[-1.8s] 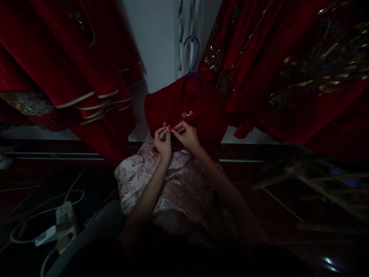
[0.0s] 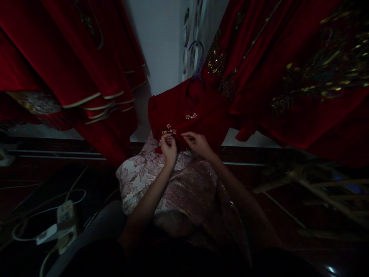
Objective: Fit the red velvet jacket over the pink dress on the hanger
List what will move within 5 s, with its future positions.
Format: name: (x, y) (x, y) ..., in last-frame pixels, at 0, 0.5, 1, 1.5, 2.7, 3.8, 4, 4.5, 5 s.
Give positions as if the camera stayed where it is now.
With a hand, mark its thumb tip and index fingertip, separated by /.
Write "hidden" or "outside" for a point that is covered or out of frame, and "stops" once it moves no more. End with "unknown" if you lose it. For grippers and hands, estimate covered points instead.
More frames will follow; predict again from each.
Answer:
left hand: (172, 139)/(171, 135) (176, 149)/(178, 145) (179, 148)/(180, 143) (178, 151)/(178, 146) (174, 150)/(171, 147) (177, 151)/(175, 148) (177, 151)/(176, 149) (179, 154)/(178, 151) (180, 154)/(180, 151)
right hand: (185, 139)/(181, 137) (192, 147)/(189, 142) (190, 153)/(188, 148) (189, 152)/(193, 148) (177, 152)/(178, 147) (179, 149)/(180, 147) (180, 150)/(181, 146) (180, 152)/(182, 148) (182, 152)/(184, 148)

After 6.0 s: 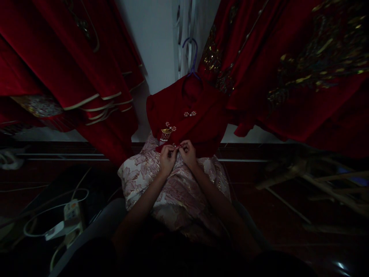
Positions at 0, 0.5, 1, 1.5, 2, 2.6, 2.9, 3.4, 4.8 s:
red velvet jacket: (187, 112) (188, 113) (188, 112) (189, 113) (190, 113) (190, 112) (189, 112) (189, 113) (174, 112)
pink brocade dress: (176, 185) (176, 185) (176, 185) (176, 185) (176, 185) (176, 185) (176, 185) (176, 185) (182, 173)
left hand: (177, 149)/(175, 150) (180, 139)/(181, 139) (168, 127)/(171, 123) (171, 126)/(177, 125) (194, 118)/(197, 106) (190, 118)/(192, 116) (191, 116)/(193, 115) (193, 114)/(194, 115) unknown
right hand: (180, 148)/(182, 145) (186, 148)/(185, 147) (188, 148)/(186, 148) (188, 147)/(186, 148) (188, 147)/(187, 148) (187, 147)/(187, 148) (187, 147)/(187, 148) (191, 142)/(192, 141) (227, 98)/(231, 95)

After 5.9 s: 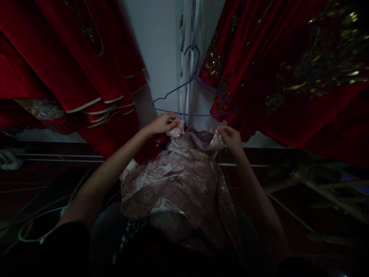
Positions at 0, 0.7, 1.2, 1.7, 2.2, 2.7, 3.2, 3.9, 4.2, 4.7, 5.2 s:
left hand: (179, 122)/(179, 124) (195, 140)/(197, 138) (191, 140)/(191, 139) (190, 137)/(192, 136) (189, 137)/(190, 137) (205, 135)/(206, 136) (150, 107)/(151, 110) (148, 114)/(149, 116) (149, 107)/(150, 110) (146, 114)/(147, 117) (150, 102)/(151, 105)
right hand: (218, 129)/(217, 128) (242, 124)/(239, 124) (245, 117)/(241, 115) (246, 111)/(242, 110) (250, 112)/(246, 109) (228, 97)/(225, 99) (229, 96)/(230, 99) stops

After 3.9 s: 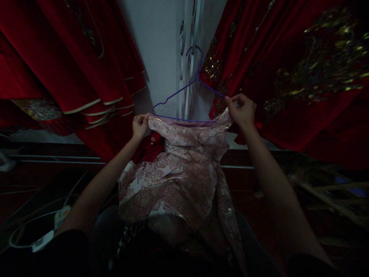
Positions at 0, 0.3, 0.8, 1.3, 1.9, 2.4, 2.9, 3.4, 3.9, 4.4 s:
red velvet jacket: (152, 146) (152, 146) (152, 146) (152, 146) (152, 146) (152, 146) (154, 148) (146, 137) (169, 118) (160, 118)
left hand: (148, 115)/(148, 118) (148, 109)/(150, 112) (146, 116)/(147, 119) (149, 104)/(151, 107) (145, 116)/(146, 119) (159, 104)/(160, 104) (160, 137)/(157, 124) (143, 111)/(145, 113) (177, 84)/(173, 89) (168, 88)/(166, 86)
right hand: (227, 97)/(229, 102) (228, 97)/(230, 102) (228, 97)/(229, 103) (229, 97)/(230, 102) (228, 97)/(229, 103) (227, 98)/(228, 104) (221, 95)/(218, 100) (222, 94)/(219, 100) (220, 97)/(217, 100) (217, 88)/(216, 102)

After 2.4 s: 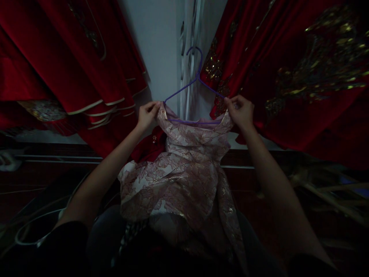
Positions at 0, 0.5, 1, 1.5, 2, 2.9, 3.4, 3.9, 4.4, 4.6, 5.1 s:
red velvet jacket: (152, 145) (155, 148) (147, 137) (168, 117) (160, 118) (156, 119) (155, 120) (176, 96) (187, 103) stops
pink brocade dress: (182, 178) (182, 179) (182, 178) (184, 175) (183, 177) (179, 175) stops
left hand: (159, 104)/(160, 105) (160, 137)/(158, 124) (144, 111)/(146, 114) (177, 84)/(174, 89) (169, 88)/(167, 86) (169, 84)/(169, 83) (169, 85)/(168, 87) unknown
right hand: (227, 98)/(228, 104) (221, 94)/(219, 100) (222, 94)/(220, 100) (220, 97)/(217, 100) (217, 87)/(216, 102) (186, 109)/(182, 110) (183, 108)/(184, 113) (194, 102)/(200, 95) (217, 95)/(219, 94) (220, 97)/(222, 96) (227, 94)/(229, 91)

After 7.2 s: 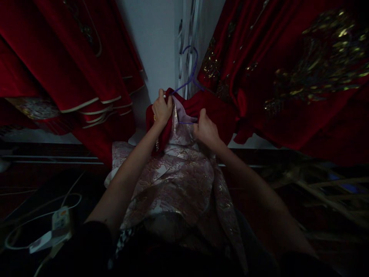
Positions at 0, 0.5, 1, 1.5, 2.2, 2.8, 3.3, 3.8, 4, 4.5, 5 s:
red velvet jacket: (195, 108) (191, 112) stops
pink brocade dress: (177, 175) (176, 184) stops
left hand: (171, 96)/(169, 95) (189, 124)/(188, 122) (182, 126)/(180, 121) (187, 126)/(187, 119) (184, 125)/(183, 121) (184, 125)/(184, 124) (184, 126)/(186, 123) (186, 127)/(186, 127) (186, 128)/(186, 128) (176, 142)/(174, 135) (174, 144)/(173, 138)
right hand: (198, 123)/(197, 114) (194, 127)/(194, 117) (191, 126)/(198, 117) (191, 119)/(194, 116) (193, 126)/(194, 122) (188, 125)/(188, 121) (188, 123)/(189, 120) (188, 125)/(189, 121) (188, 126)/(189, 121) (200, 142)/(207, 130) (201, 140)/(201, 137)

